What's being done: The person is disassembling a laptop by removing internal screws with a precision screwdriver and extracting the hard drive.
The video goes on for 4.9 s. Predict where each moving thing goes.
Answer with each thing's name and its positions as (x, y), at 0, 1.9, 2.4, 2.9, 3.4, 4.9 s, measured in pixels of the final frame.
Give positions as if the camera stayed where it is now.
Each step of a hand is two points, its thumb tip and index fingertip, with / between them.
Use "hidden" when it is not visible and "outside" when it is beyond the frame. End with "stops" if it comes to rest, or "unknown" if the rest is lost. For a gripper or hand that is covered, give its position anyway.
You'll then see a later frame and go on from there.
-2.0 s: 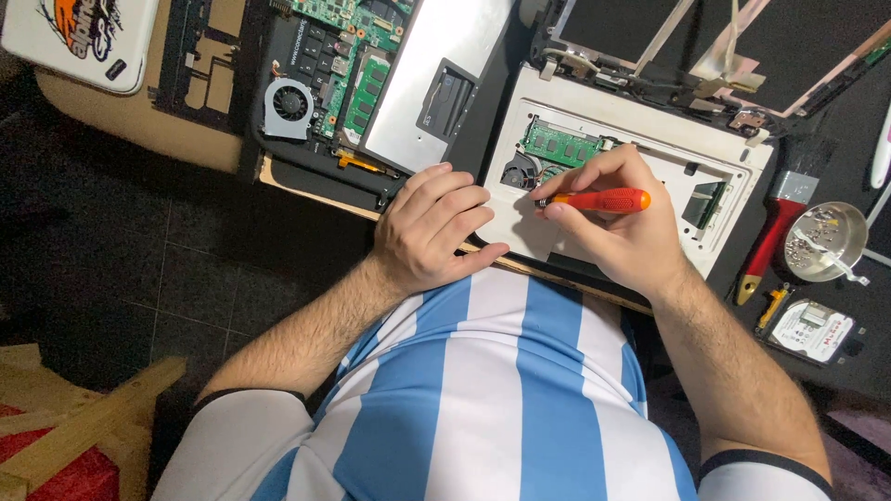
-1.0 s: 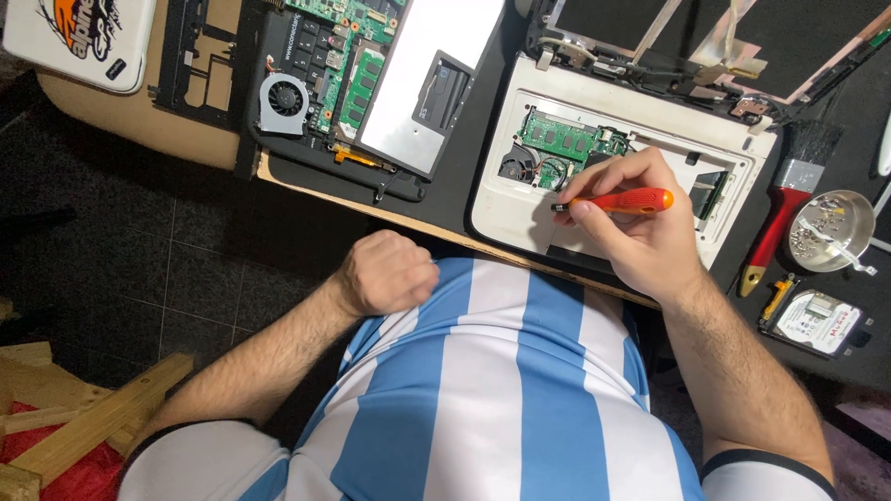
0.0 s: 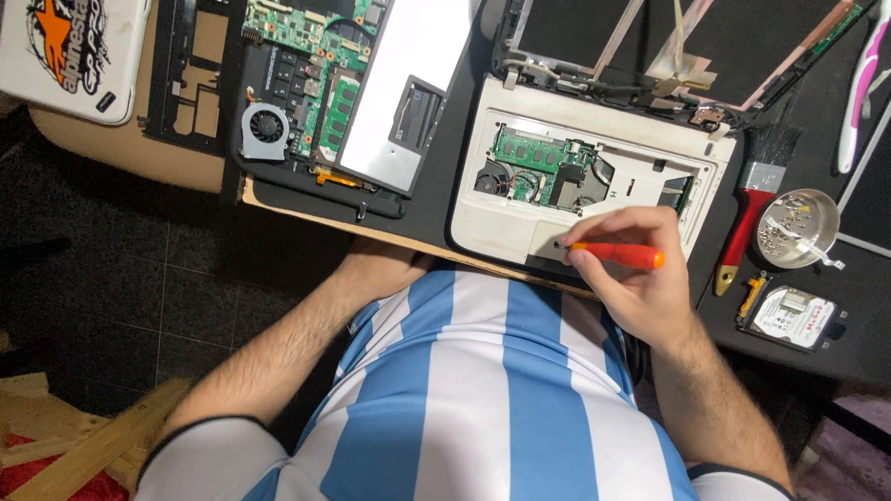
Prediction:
red and orange screwdriver: (615, 253) hidden (849, 239) (816, 216) (804, 206) (710, 277)
left hand: (457, 251)/(440, 243) (751, 250)/(736, 253) (744, 260)/(728, 254) (730, 263)/(713, 255) (728, 266)/(711, 259) (658, 273)/(640, 271)

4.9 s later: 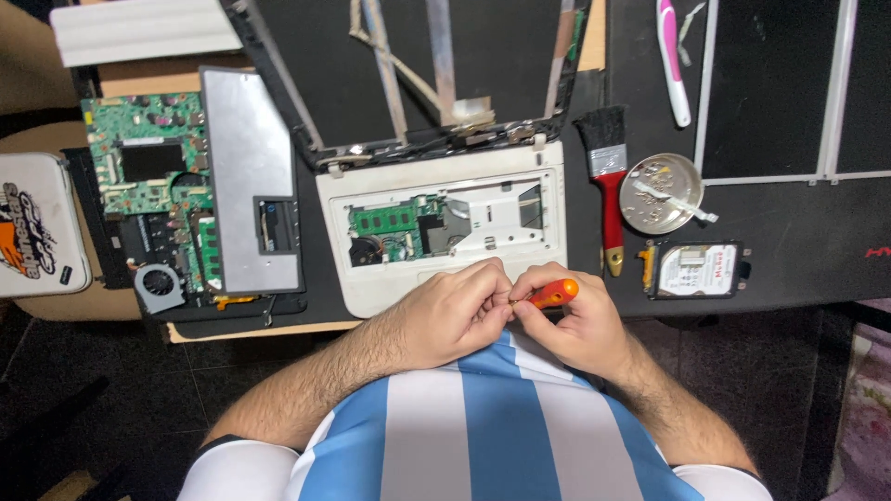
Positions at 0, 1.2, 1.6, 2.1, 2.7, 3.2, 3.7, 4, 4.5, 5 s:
red and orange screwdriver: (550, 295) (549, 351) (573, 350) (776, 239) (747, 210) stops
yellow bit case with clear lid: hidden hidden hidden hidden hidden hidden outside (741, 205) (556, 313) (492, 312)
small metal screwdriver bit: (510, 302) (474, 334) (498, 328) hidden hidden (595, 225) stops
left hand: (508, 304)/(496, 305) (461, 333)/(460, 334) (496, 325)/(496, 329) (585, 256)/(594, 259) (557, 221)/(587, 224) (623, 278)/(612, 274) (619, 291)/(619, 280) (596, 230)/(617, 197) (516, 303)/(542, 295) (424, 289)/(452, 270)
right hand: (515, 300)/(514, 298) (509, 354)/(530, 344) (525, 354)/(552, 345) (736, 237)/(811, 206) (795, 148)/(827, 115) outside (878, 34)/outside (723, 288)/(841, 190) (520, 368)/(582, 269) (620, 435)/(767, 269)

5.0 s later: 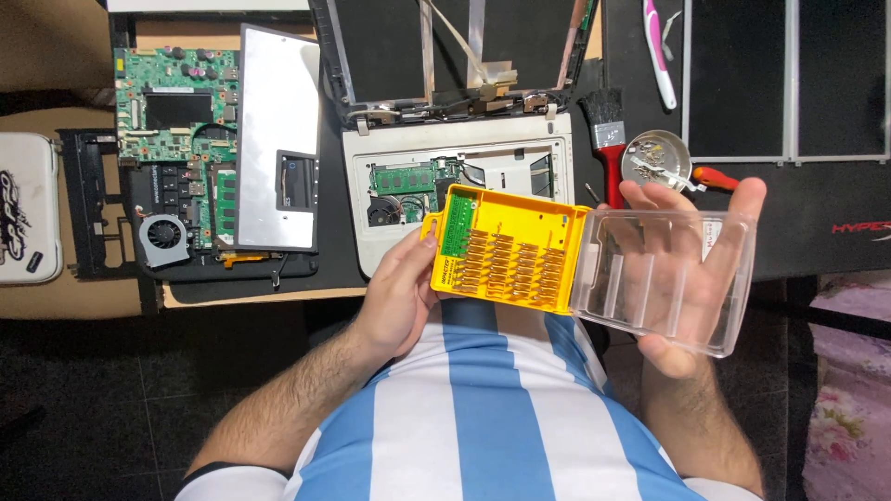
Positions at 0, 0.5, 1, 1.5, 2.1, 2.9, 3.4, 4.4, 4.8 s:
yellow bit case with clear lid: (507, 250) (554, 261) (550, 252) (544, 249) (542, 246) (544, 241) (552, 236) (543, 256) (505, 248)
small metal screwdriver bit: hidden hidden hidden hidden (487, 274) (480, 269) (453, 255) (445, 202) (432, 189)
left hand: (435, 240)/(462, 226) (472, 248)/(490, 217) (474, 250)/(479, 241) (472, 252)/(484, 251) (473, 273)/(478, 268) (472, 260)/(470, 264) (448, 252)/(431, 263) (433, 203)/(419, 199) (420, 190)/(410, 191)
right hand: (642, 337)/(756, 186) (585, 348)/(660, 228) (578, 345)/(656, 237) (584, 341)/(654, 233) (579, 342)/(652, 227) (562, 335)/(649, 241) (565, 328)/(652, 235) (579, 348)/(647, 236) (563, 343)/(641, 183)

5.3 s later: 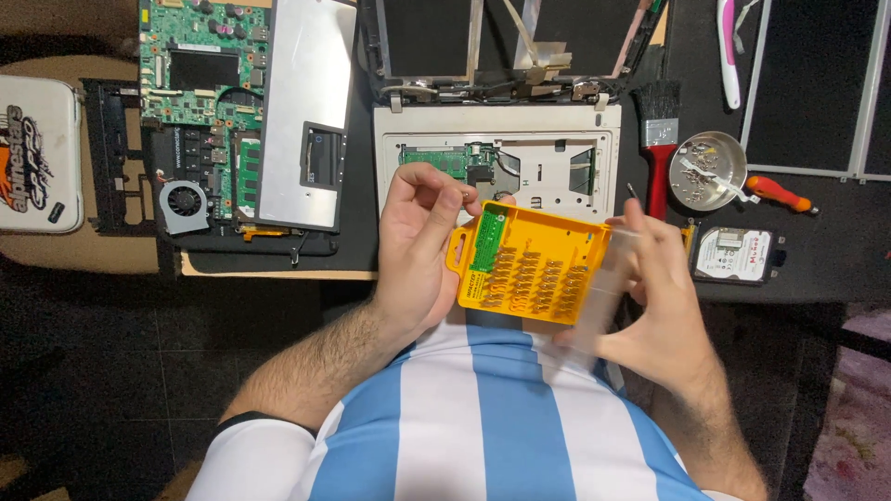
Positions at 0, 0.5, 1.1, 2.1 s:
yellow bit case with clear lid: (536, 264) (542, 274) (761, 128) outside
small metal screwdriver bit: (465, 196) (488, 204) (524, 202) (584, 203)
left hand: (456, 193)/(445, 190) (475, 201)/(464, 200) (515, 197)/(501, 185) (580, 200)/(574, 191)
right hand: (562, 347)/(638, 206) (538, 330)/(569, 234) (711, 211)/(803, 96) unknown

